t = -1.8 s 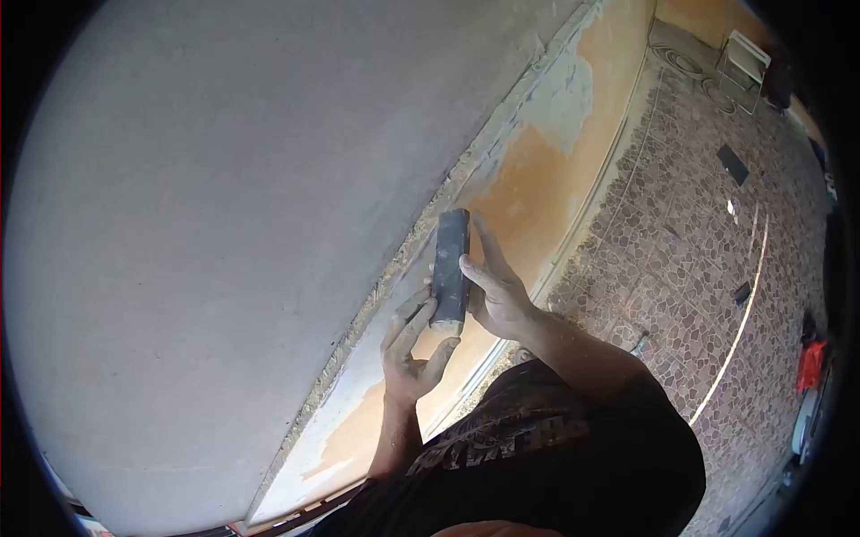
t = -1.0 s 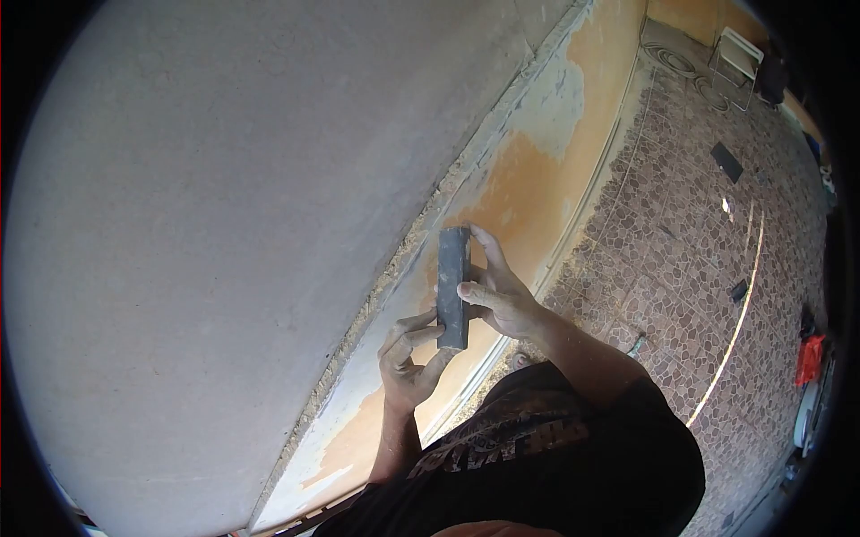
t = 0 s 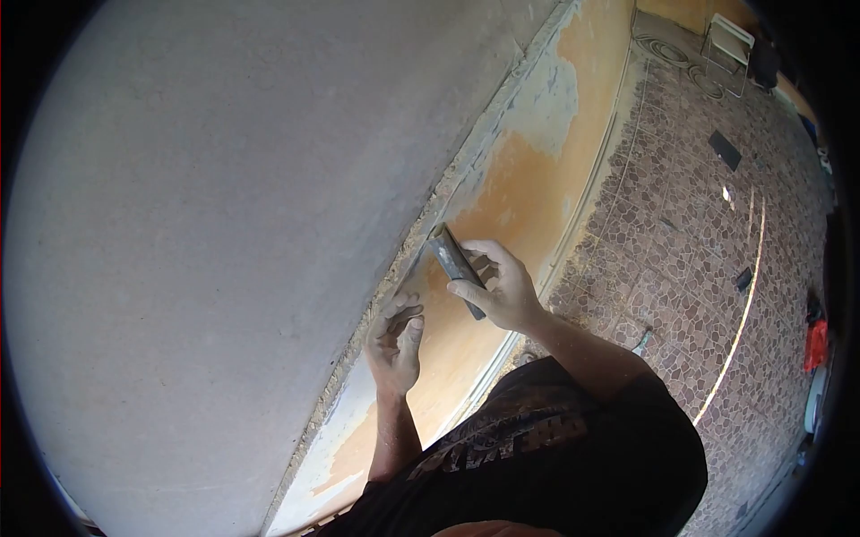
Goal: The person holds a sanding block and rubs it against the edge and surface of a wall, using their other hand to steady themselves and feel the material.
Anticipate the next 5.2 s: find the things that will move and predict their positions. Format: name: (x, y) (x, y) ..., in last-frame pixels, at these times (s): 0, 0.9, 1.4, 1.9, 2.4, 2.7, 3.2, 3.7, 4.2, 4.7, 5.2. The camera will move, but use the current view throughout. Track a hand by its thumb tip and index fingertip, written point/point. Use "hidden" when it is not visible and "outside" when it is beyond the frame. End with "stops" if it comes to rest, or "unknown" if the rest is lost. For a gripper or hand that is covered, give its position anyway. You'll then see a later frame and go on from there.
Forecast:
sanding block wrapped in dark grey sandpaper: (457, 270) (444, 292) (448, 298) (432, 295) (440, 277) (441, 284) (447, 307) (470, 250) (512, 111) (529, 128) (516, 225)
left hand: (418, 319)/(407, 298) (428, 291)/(432, 294) (430, 298)/(429, 293) (429, 284)/(422, 278) (426, 278)/(421, 262) (419, 282)/(422, 273) (428, 316)/(427, 294) (343, 367)/(332, 357) (309, 377)/(275, 378) (406, 281)/(377, 251) (409, 296)/(383, 265)
right hand: (456, 286)/(461, 251) (463, 275)/(462, 267) (453, 282)/(452, 284) (450, 293)/(448, 278) (450, 299)/(446, 263) (463, 281)/(441, 284) (456, 287)/(448, 301) (466, 265)/(488, 231) (507, 114)/(518, 101) (514, 136)/(527, 130) (517, 218)/(527, 220)

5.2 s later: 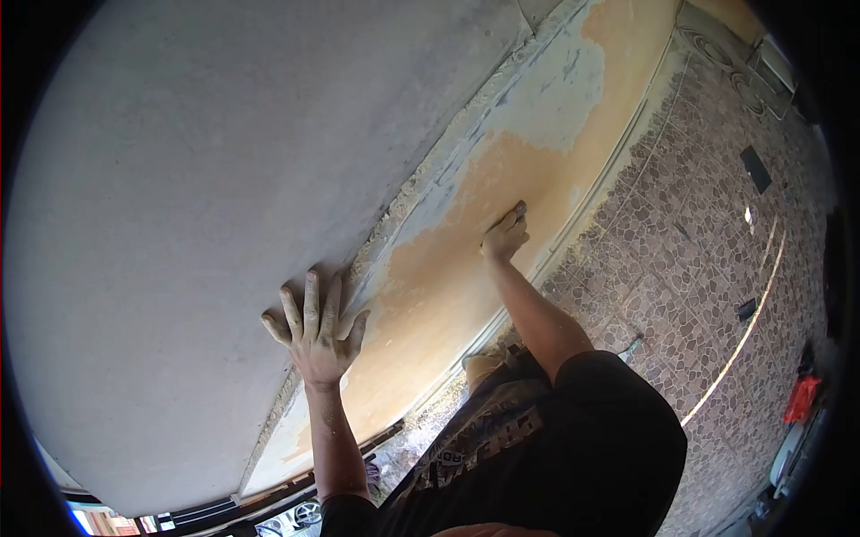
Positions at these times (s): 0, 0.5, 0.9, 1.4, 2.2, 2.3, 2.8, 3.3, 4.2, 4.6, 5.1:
sanding block wrapped in dark grey sandpaper: (508, 220) (506, 217) (509, 201) (513, 196) (516, 159) (465, 217) (418, 244) (455, 257) (408, 262) (408, 259) (412, 272)
left hand: (363, 311)/(336, 280) (360, 307)/(333, 278) (358, 309)/(330, 281) (361, 312)/(335, 284) (354, 312)/(330, 289) (353, 310)/(331, 287) (347, 309)/(325, 289) (347, 314)/(328, 295) (328, 299)/(296, 285) (335, 296)/(298, 278) (324, 300)/(287, 282)
right hand: (509, 214)/(522, 216) (500, 213)/(518, 208) (500, 203)/(516, 199) (504, 198)/(519, 197) (505, 164)/(527, 162) (447, 223)/(476, 202) (403, 259)/(430, 226) (449, 253)/(471, 245) (411, 262)/(426, 222) (403, 267)/(414, 231) (404, 279)/(416, 244)

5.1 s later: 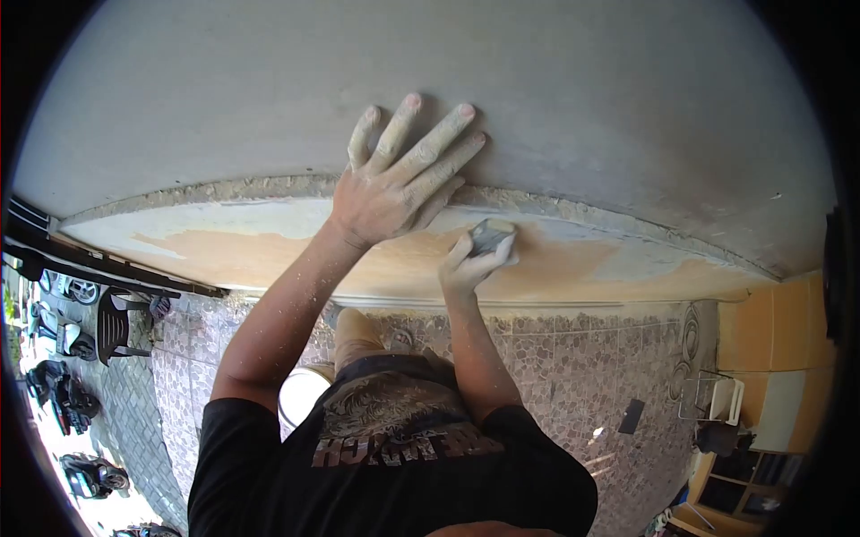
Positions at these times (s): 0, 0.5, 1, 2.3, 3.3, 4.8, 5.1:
sanding block wrapped in dark grey sandpaper: (488, 239) (493, 229) (479, 234) (578, 232) (516, 229) (552, 240) (647, 253)
left hand: (457, 183)/(477, 139) (437, 176)/(459, 133) (379, 158)/(387, 114) (379, 157)/(394, 118) (365, 151)/(391, 115) stops
right hand: (475, 234)/(518, 231) (489, 229)/(533, 225) (482, 232)/(516, 218) (570, 215)/(602, 222) (504, 218)/(546, 219) (554, 234)/(583, 236) (651, 248)/(648, 254)

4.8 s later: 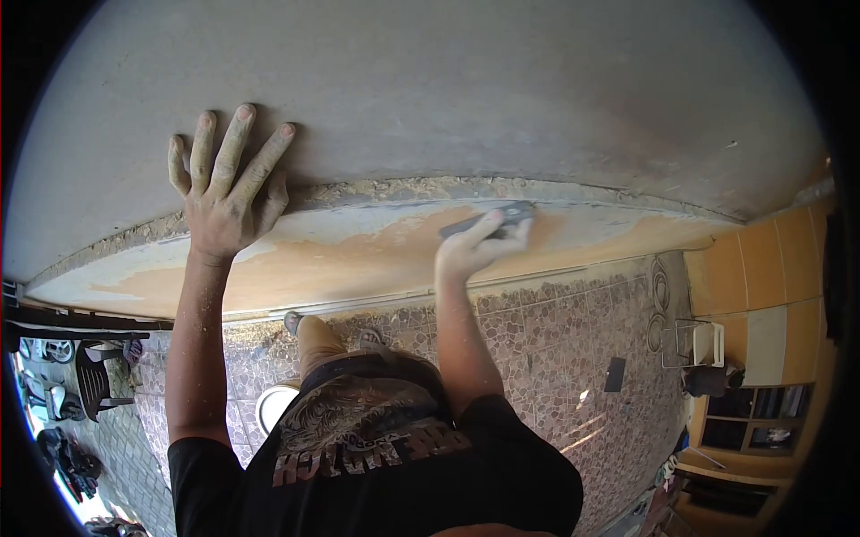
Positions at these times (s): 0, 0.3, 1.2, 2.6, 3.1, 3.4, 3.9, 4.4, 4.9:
sanding block wrapped in dark grey sandpaper: (493, 220) (599, 217) (585, 221) (559, 207) (520, 209) (527, 209) (557, 208) (541, 215) (539, 220)
right hand: (494, 214)/(525, 211) (602, 212)/(600, 218) (582, 212)/(579, 219) (553, 202)/(578, 203) (510, 196)/(547, 196) (516, 197)/(547, 194) (542, 196)/(570, 198) (540, 209)/(560, 211) (538, 210)/(555, 212)

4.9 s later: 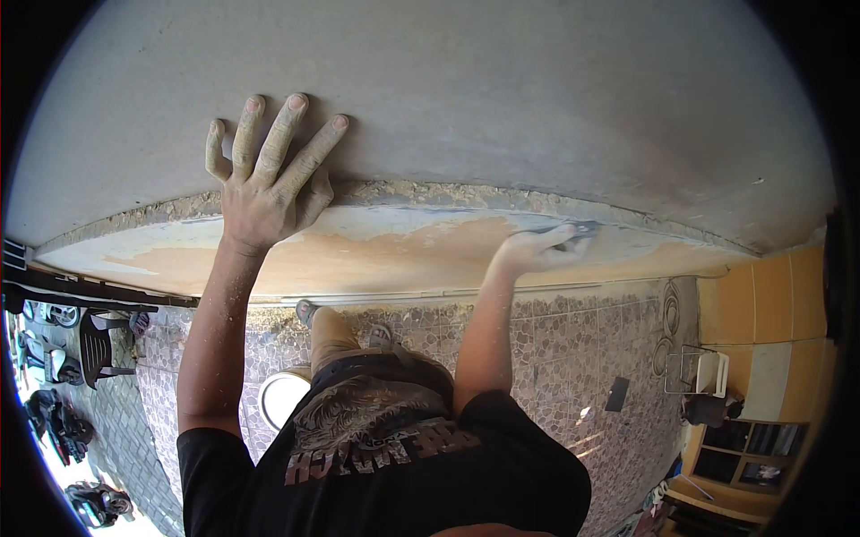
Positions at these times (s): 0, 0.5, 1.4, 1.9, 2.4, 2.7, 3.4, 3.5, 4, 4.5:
sanding block wrapped in dark grey sandpaper: (567, 236) (541, 230) (509, 227) (437, 234) (393, 238) (553, 215) (409, 233) (504, 220) (534, 215) (510, 222)
left hand: (316, 159)/(343, 120) (322, 159)/(338, 122) (323, 167)/(351, 132) (327, 220)/(351, 175) (323, 232)/(354, 184) (325, 229)/(353, 183) (322, 227)/(347, 184) stops
right hand: (568, 227)/(583, 230) (539, 217)/(562, 217) (503, 220)/(545, 219) (418, 221)/(468, 233) (372, 230)/(422, 232) (522, 199)/(565, 219) (391, 224)/(437, 230) (484, 206)/(528, 219) (497, 205)/(538, 214) (496, 208)/(533, 224)

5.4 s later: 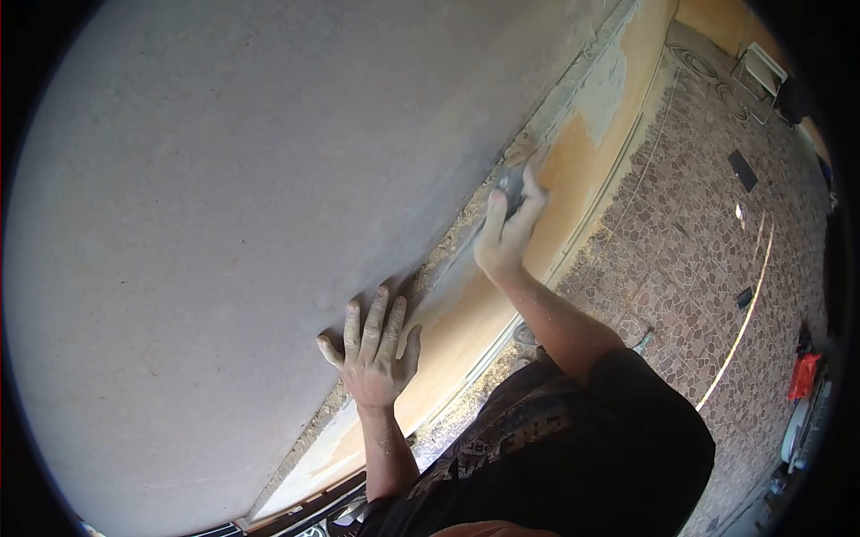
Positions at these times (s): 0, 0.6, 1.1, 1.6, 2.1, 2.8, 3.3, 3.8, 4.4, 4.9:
sanding block wrapped in dark grey sandpaper: (509, 195) (478, 275) (538, 218) (521, 237) (479, 265) (498, 229) (481, 263) (473, 285) (471, 288) (501, 229)
right hand: (490, 196)/(524, 168) (465, 287)/(491, 259) (561, 195)/(533, 188) (526, 214)/(525, 207) (468, 267)/(491, 250) (491, 226)/(527, 197) (481, 255)/(516, 224) (465, 283)/(495, 247) (464, 281)/(496, 245) (486, 228)/(523, 195)

